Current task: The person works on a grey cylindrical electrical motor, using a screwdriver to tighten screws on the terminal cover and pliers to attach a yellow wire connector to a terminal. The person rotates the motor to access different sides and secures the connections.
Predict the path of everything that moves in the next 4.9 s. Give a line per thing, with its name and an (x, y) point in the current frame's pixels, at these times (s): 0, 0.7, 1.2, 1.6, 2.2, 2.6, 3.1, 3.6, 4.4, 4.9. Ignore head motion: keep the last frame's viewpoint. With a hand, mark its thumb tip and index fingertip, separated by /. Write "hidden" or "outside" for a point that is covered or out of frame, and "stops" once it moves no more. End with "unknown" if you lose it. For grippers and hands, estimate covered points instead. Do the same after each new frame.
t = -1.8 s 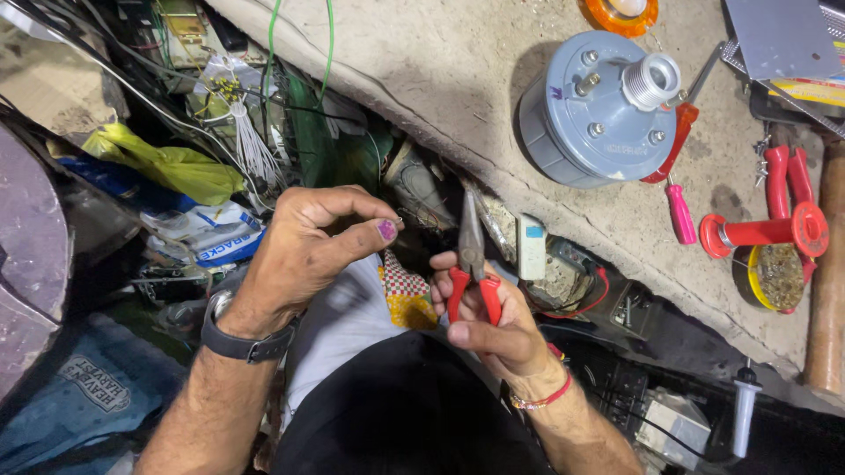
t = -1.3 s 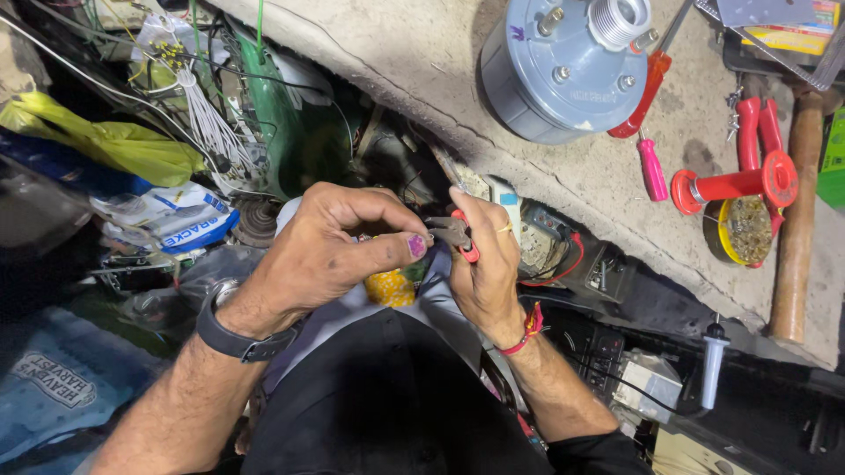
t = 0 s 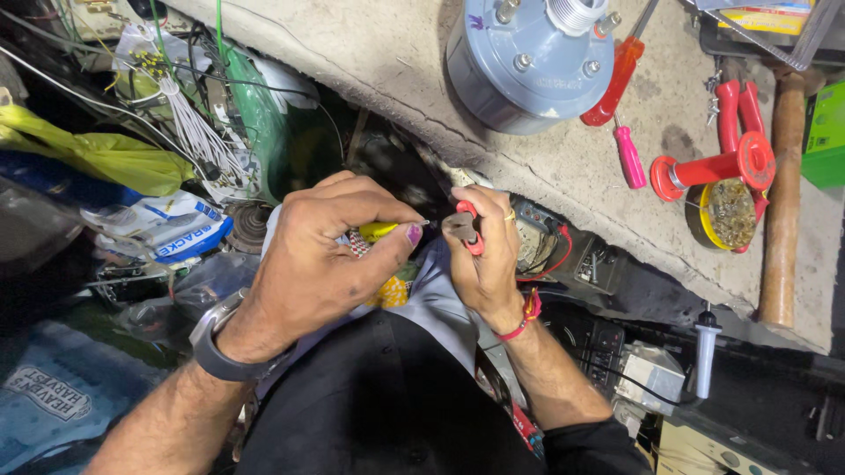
red-handled needle-nose pliers: (465, 228) (457, 244) (461, 242) (460, 246) (453, 242) (450, 237) (456, 222) (472, 236) (506, 232) (512, 239)
small yellow capacitor with wire leads: (379, 231) (390, 218) (398, 208) (400, 214) (405, 213) (398, 218) (404, 220) (390, 214) (437, 240) (448, 245)
left hand: (412, 238)/(414, 222) (415, 215)/(411, 190) (406, 218)/(406, 195) (413, 220)/(412, 197) (418, 221)/(418, 197) (411, 223)/(413, 200) (423, 225)/(421, 196) (419, 229)/(412, 196) (437, 245)/(440, 221) (450, 251)/(454, 228)
right hand: (452, 223)/(460, 193) (441, 248)/(450, 225) (443, 243)/(455, 227) (430, 262)/(449, 235) (433, 254)/(445, 224) (427, 236)/(444, 225) (448, 224)/(469, 198) (454, 249)/(444, 232) (460, 243)/(451, 231) (465, 250)/(460, 238)

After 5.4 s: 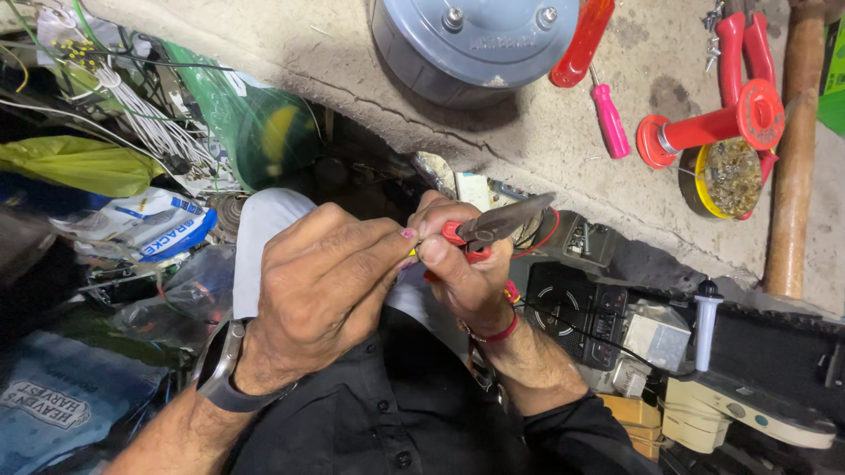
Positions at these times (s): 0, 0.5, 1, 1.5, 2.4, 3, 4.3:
red-handled needle-nose pliers: (478, 231) (462, 227) (432, 234) (428, 236) (430, 228) (561, 218) (603, 103)
small yellow capacitor with wire leads: (412, 251) (364, 224) (366, 230) (371, 234) (359, 225) (297, 170) outside
left hand: (406, 261)/(407, 231) (388, 237)/(379, 197) (377, 235)/(368, 208) (365, 240)/(367, 208) (373, 234)/(368, 209) (316, 177)/(308, 125) outside
right hand: (429, 247)/(421, 233) (432, 222)/(438, 190) (412, 237)/(422, 205) (403, 237)/(417, 217) (415, 223)/(428, 211) (511, 201)/(565, 172) (482, 119)/(599, 29)

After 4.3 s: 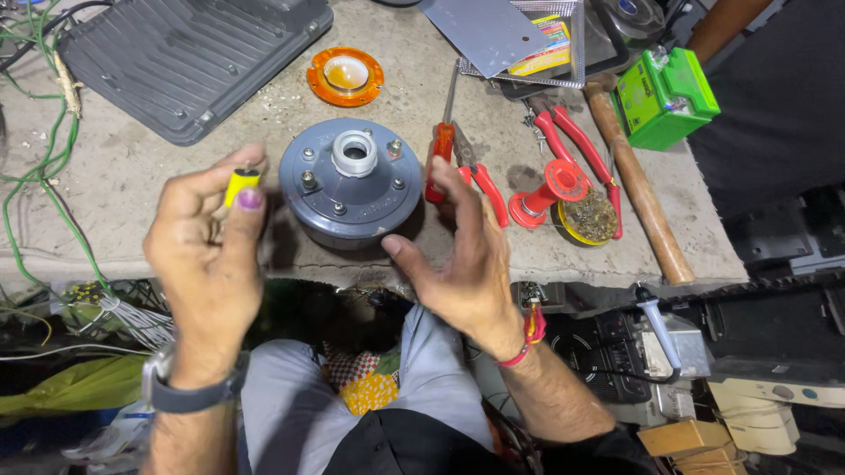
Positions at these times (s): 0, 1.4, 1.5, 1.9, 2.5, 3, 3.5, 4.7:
small yellow capacitor with wire leads: (242, 187) (284, 268) (302, 267) (315, 258) (337, 236) (344, 228) (342, 224) (332, 237)
grey cylindrical motor with threaded neck: (351, 182) (324, 191) (318, 193) (318, 186) stops
left hand: (255, 192)/(247, 170) (303, 272)/(274, 243) (313, 275)/(282, 246) (332, 278)/(303, 247) (354, 264)/(321, 232) (350, 251)/(336, 226) (347, 244)/(333, 217) (336, 252)/(320, 227)
right hand: (396, 246)/(443, 172) (369, 215)/(373, 191) (368, 218)/(360, 200) (367, 221)/(330, 211) (384, 204)/(354, 184) (380, 203)/(372, 190) (375, 204)/(368, 191) (365, 227)/(352, 209)

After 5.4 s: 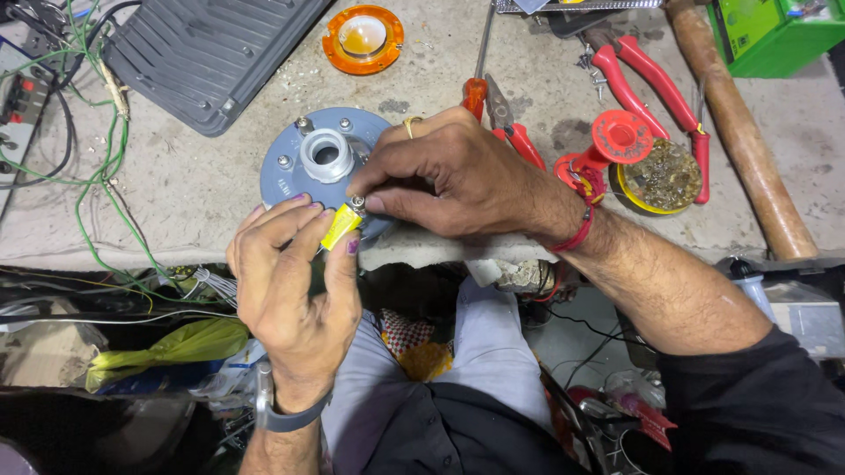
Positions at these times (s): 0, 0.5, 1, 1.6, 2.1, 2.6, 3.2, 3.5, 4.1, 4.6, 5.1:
small yellow capacitor with wire leads: (341, 226) (345, 216) (345, 203) (345, 212) (348, 210) (344, 201) (336, 195) (307, 193) (308, 190) (313, 190) (300, 196)
left hand: (349, 233)/(327, 216) (358, 232)/(330, 210) (365, 219)/(330, 194) (359, 227)/(331, 205) (364, 221)/(336, 201) (362, 211)/(328, 189) (348, 217)/(319, 187) (321, 212)/(301, 177) (321, 213)/(300, 182) (326, 211)/(307, 184) (313, 211)/(295, 192)
right hand: (374, 206)/(355, 188) (372, 199)/(365, 186) (395, 171)/(375, 167) (378, 193)/(354, 186) (382, 194)/(368, 178) (388, 174)/(386, 152) (387, 192)/(361, 159) (361, 183)/(332, 156) (377, 167)/(355, 144) (376, 173)/(360, 146) (378, 168)/(369, 149)

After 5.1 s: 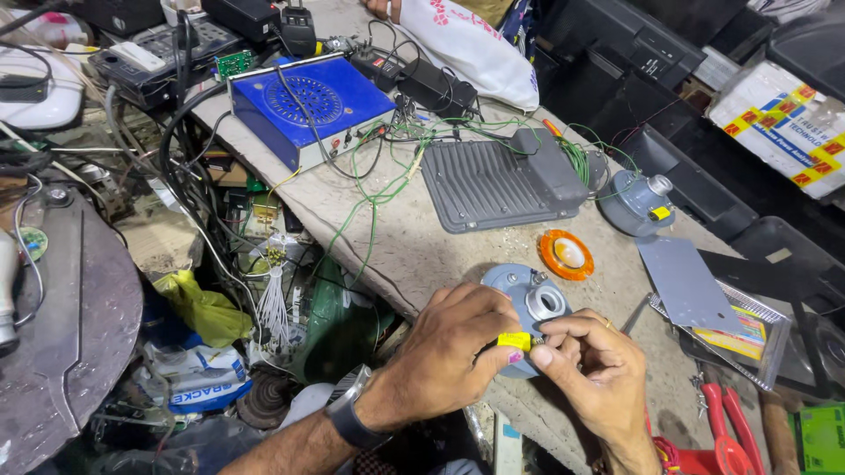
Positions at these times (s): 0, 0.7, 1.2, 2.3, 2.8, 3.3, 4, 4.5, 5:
small yellow capacitor with wire leads: (514, 340) (519, 345) (523, 343) (515, 346) (514, 345) (514, 344) (526, 352) stops
left hand: (511, 355)/(514, 337) (521, 356)/(521, 333) (521, 357)/(522, 333) (515, 356)/(516, 337) (514, 358)/(514, 333) (528, 366)/(526, 335) (523, 371)/(528, 340) (526, 376)/(520, 352) (531, 369)/(527, 344)
right hand: (538, 351)/(541, 336) (546, 356)/(539, 336) (541, 351)/(537, 330) (535, 354)/(536, 339) (538, 355)/(539, 339) (535, 353)/(532, 332) (480, 421)/(564, 326) (475, 424)/(549, 366) (441, 467)/(482, 459)

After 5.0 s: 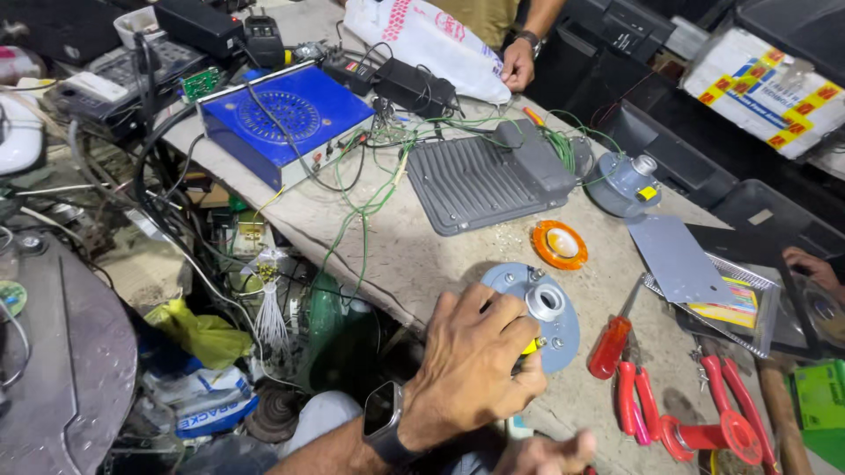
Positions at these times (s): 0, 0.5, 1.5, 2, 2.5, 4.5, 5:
left hand: (537, 365)/(531, 340) (534, 366)/(527, 346) (535, 368)/(529, 328) (531, 383)/(530, 342) (529, 367)/(522, 338) (530, 368)/(519, 351) (537, 363)/(530, 340)
right hand: (459, 470)/(499, 460) (452, 465)/outside (494, 318)/(532, 287) (497, 316)/(590, 282) (443, 344)/(603, 277) unknown

